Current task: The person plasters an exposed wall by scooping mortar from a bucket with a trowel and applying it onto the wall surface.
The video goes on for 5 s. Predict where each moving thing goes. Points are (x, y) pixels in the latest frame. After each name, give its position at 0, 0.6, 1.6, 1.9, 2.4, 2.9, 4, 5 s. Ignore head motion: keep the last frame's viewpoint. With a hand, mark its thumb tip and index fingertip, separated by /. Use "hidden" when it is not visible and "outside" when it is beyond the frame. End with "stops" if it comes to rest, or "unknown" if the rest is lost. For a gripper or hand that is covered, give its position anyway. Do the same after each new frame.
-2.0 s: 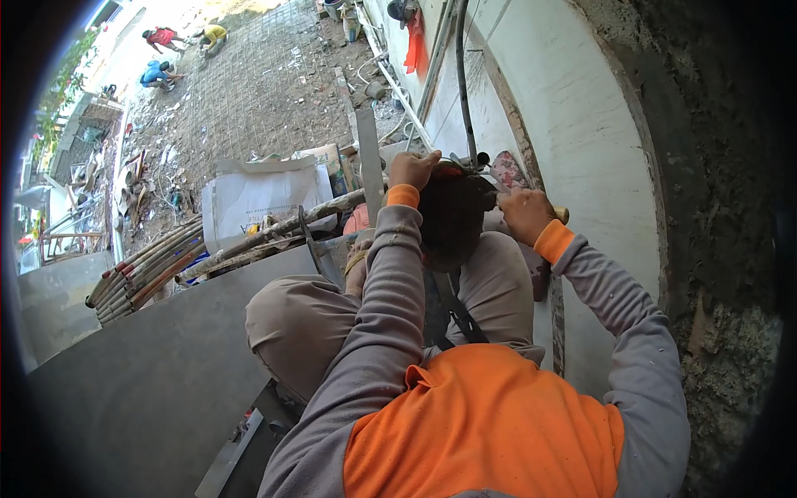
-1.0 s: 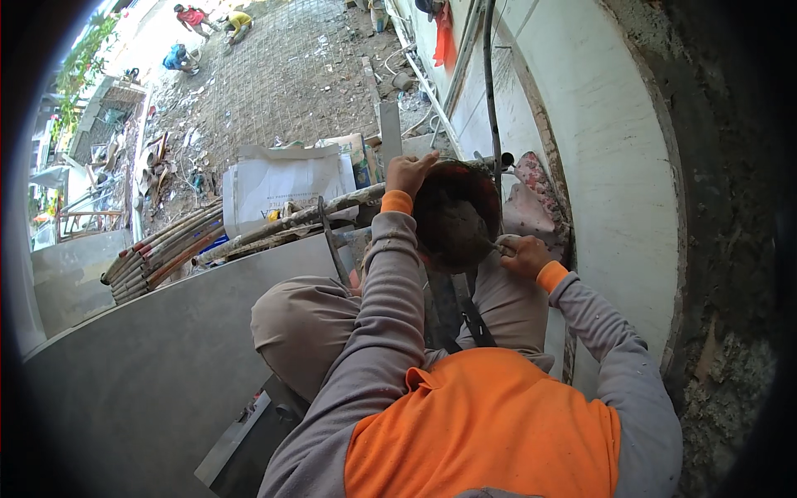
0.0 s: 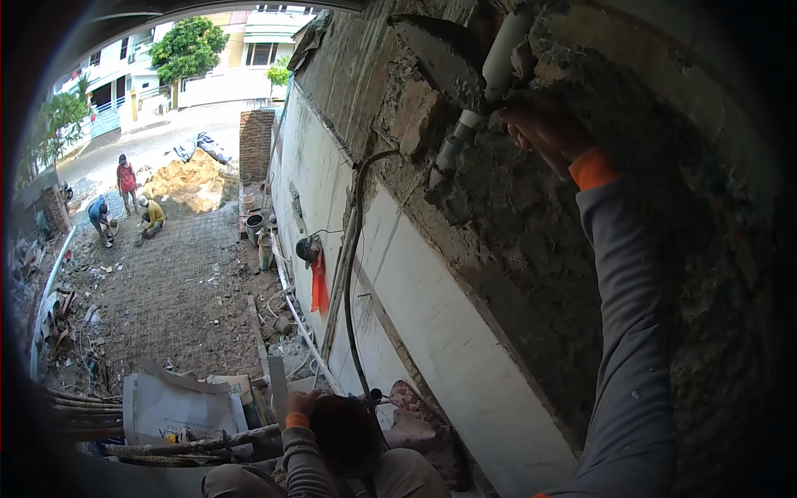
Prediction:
steel trowel with wooden handle: (458, 77) (550, 202) (363, 430) (366, 449) (368, 445) (363, 466) (387, 231) (542, 86)
left hand: (318, 386)/(307, 397) (328, 387)/(317, 397) (332, 388)/(321, 398) (329, 391)/(318, 402) (334, 396)/(321, 407) (318, 393)/(312, 407) (313, 390)/(304, 404) (324, 387)/(314, 399)
right hand: (504, 112)/(510, 119) (550, 218)/(561, 197) (376, 428)/(378, 424) (384, 448)/(382, 444) (383, 447)/(382, 445) (380, 467)/(377, 458) (449, 251)/(455, 238) (551, 95)/(562, 105)

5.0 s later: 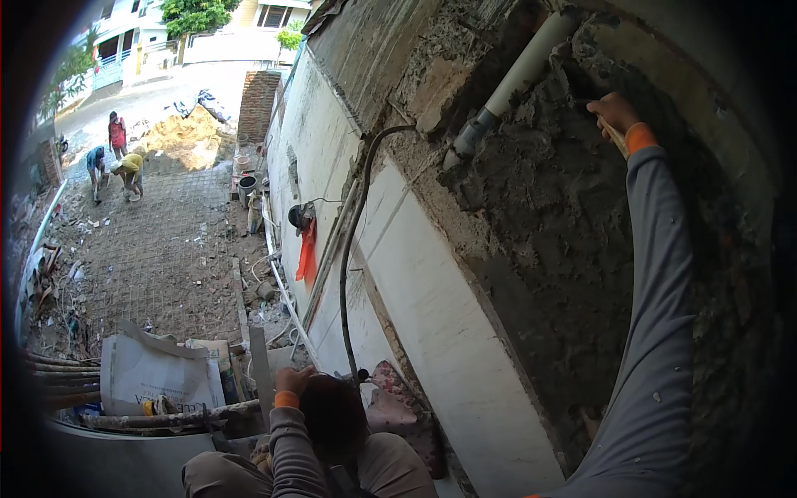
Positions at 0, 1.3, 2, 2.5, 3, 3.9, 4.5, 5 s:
steel trowel with wooden handle: (580, 90) (640, 92) (612, 127) (602, 117) (579, 132) (584, 82) (566, 70) (582, 84)
right hand: (588, 100)/(596, 112) (639, 97)/(644, 109) (632, 142)/(633, 162) (623, 141)/(626, 157) (592, 143)/(600, 149) (627, 110)/(636, 112) (579, 85)/(586, 100) (599, 98)/(604, 114)

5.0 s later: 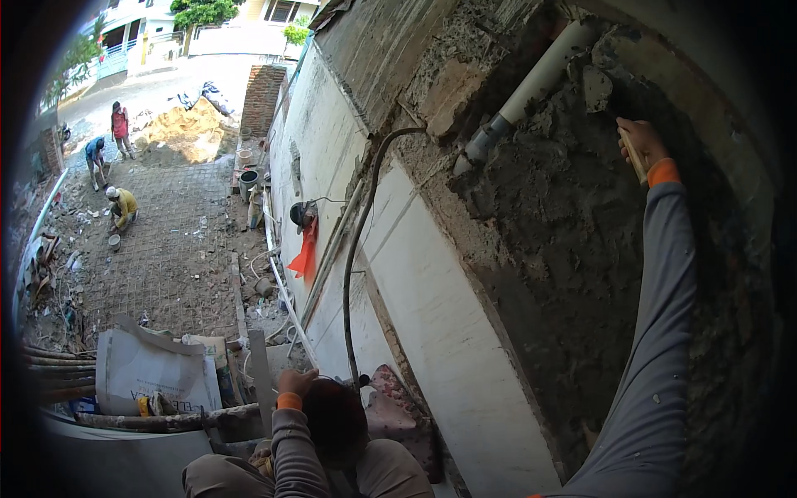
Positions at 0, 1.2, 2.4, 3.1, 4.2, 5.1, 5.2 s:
steel trowel with wooden handle: (600, 97) (472, 314) (320, 434) (331, 423) (361, 429) hidden hidden
black mortar bucket: (335, 422) (334, 425) (326, 423) (327, 424) (325, 418) (335, 394) (337, 394)
left hand: (316, 367)/(303, 378) (314, 371)/(300, 383) (306, 379)/(301, 390) (306, 381)/(298, 396) (317, 381)/(307, 391) (320, 372)/(313, 375) (322, 372)/(315, 374)
right hand: (617, 112)/(620, 128) (482, 347)/(490, 346) (340, 445)/(341, 435) (349, 433)/(346, 422) (365, 420)/(358, 418) (369, 433)/(364, 429) (370, 433)/(365, 429)

